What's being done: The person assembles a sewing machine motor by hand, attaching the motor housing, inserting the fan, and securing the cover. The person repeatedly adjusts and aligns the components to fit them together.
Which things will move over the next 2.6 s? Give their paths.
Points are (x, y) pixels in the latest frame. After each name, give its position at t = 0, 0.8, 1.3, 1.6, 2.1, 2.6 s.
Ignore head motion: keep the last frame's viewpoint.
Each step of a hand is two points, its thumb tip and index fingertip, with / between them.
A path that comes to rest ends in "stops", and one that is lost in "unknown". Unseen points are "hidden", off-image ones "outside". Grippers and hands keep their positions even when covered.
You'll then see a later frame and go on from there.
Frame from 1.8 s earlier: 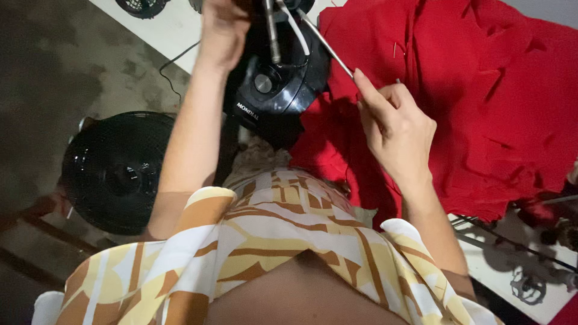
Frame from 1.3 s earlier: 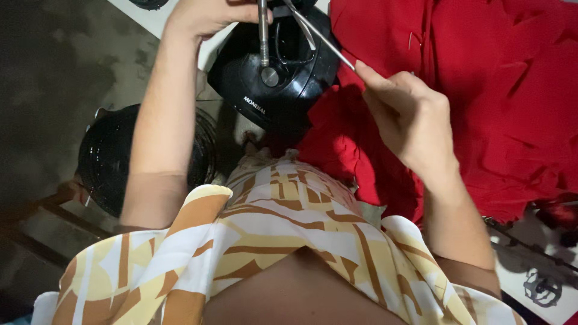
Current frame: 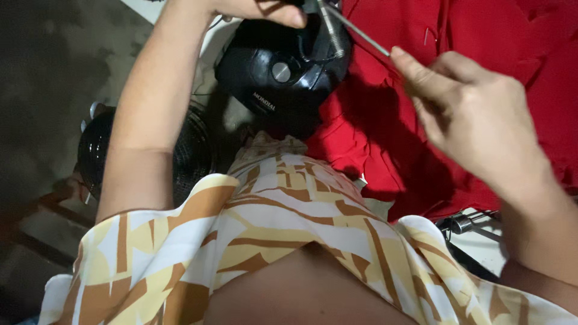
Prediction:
black fan stand with exposed motor: (286, 49) (278, 55) (279, 54) (285, 54) (294, 53) (307, 40)
long yellow-handled screwdriver: (388, 54) (347, 54) (350, 54) (367, 56) (435, 76) (340, 120)
right hand: (418, 95)/(394, 57) (429, 90)/(401, 53) (425, 95)/(401, 55) (427, 90)/(404, 57) (439, 112)/(421, 77) (361, 145)/(352, 126)

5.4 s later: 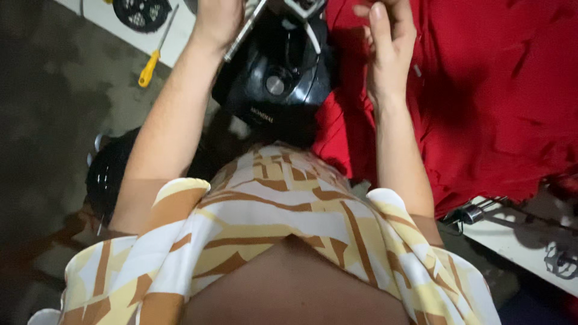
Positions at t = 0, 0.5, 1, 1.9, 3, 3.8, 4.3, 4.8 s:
right hand: (375, 9)/outside (321, 29)/(324, 19) (316, 25)/(320, 29) (312, 30)/(318, 40) (332, 31)/(338, 50) (329, 27)/(322, 55) (341, 15)/(331, 33) (376, 19)/(370, 20)

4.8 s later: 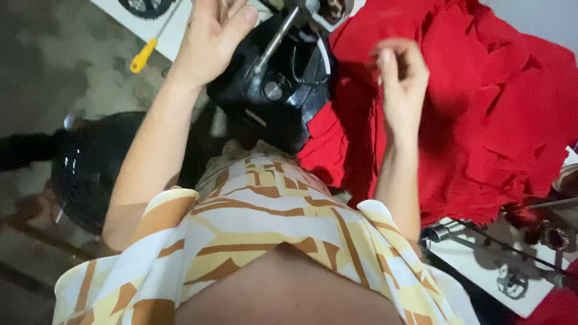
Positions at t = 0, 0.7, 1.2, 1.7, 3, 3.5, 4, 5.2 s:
black fan stand with exposed motor: (282, 60) (274, 55) (276, 61) (278, 66) (298, 50) (290, 46) (289, 45) (293, 41)
left hand: (253, 7)/(246, 1) (236, 27)/(227, 8) (256, 42)/(238, 12) (288, 36)/(279, 30) (289, 49)/(276, 44) (297, 43)/(292, 64) (291, 46)/(294, 60) (294, 31)/(300, 52)

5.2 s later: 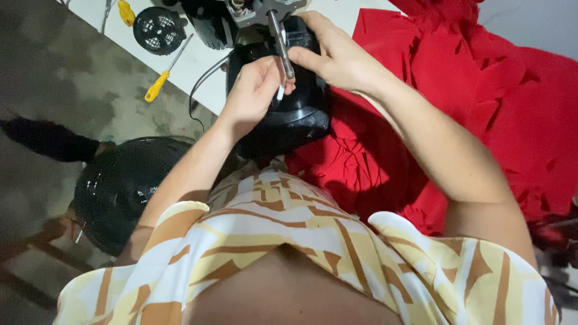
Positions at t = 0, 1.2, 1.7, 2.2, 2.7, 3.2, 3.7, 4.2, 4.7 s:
black fan stand with exposed motor: (284, 72) (263, 97) (270, 101) (274, 106) (273, 99) (274, 102) (282, 94) (286, 92) (271, 102)
left hand: (284, 64)/(292, 81) (262, 52)/(270, 38) (268, 73)/(275, 53) (270, 73)/(273, 82) (255, 66)/(256, 37) (238, 53)/(240, 52) (219, 2)/(231, 6) (267, 105)/(274, 83) (276, 98)/(277, 86)
right hand: (296, 57)/(293, 24) (291, 101)/(291, 102) (289, 103)/(287, 98) (323, 89)/(311, 112) (321, 101)/(303, 114) (330, 96)/(311, 112) (325, 93)/(308, 101) (325, 93)/(310, 105) (315, 88)/(303, 103)

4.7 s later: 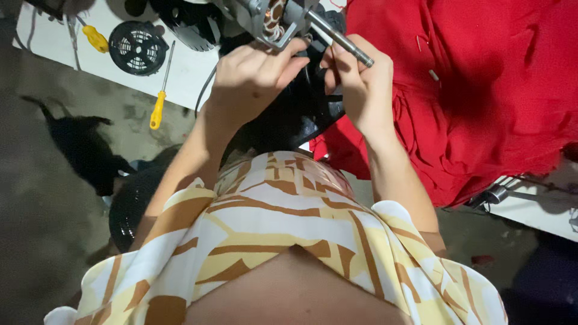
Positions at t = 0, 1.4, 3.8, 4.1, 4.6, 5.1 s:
black fan stand with exposed motor: (294, 68) (297, 68) (313, 73) (314, 72) (322, 77) (317, 75)
left hand: (298, 63)/(297, 49) outside/(260, 24) unknown
right hand: (338, 42)/(327, 63) (354, 47)/(340, 62) (349, 60)/(351, 84) (359, 58)/(344, 87) (357, 49)/(393, 33) (335, 49)/(347, 26)

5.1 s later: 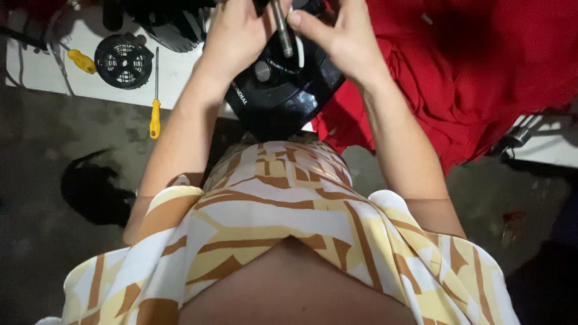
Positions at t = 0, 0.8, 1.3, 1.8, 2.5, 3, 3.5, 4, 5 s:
black fan stand with exposed motor: (282, 51) (261, 47) (254, 40) (268, 26) (304, 31) (285, 27) (286, 28) (288, 31) (324, 29)
left hand: (282, 0)/outside (256, 2)/(249, 9) outside outside outside outside outside outside (150, 71)/(135, 58)
right hand: (294, 19)/outside (265, 22)/outside outside (273, 36)/outside (315, 39)/(311, 10) outside outside outside outside

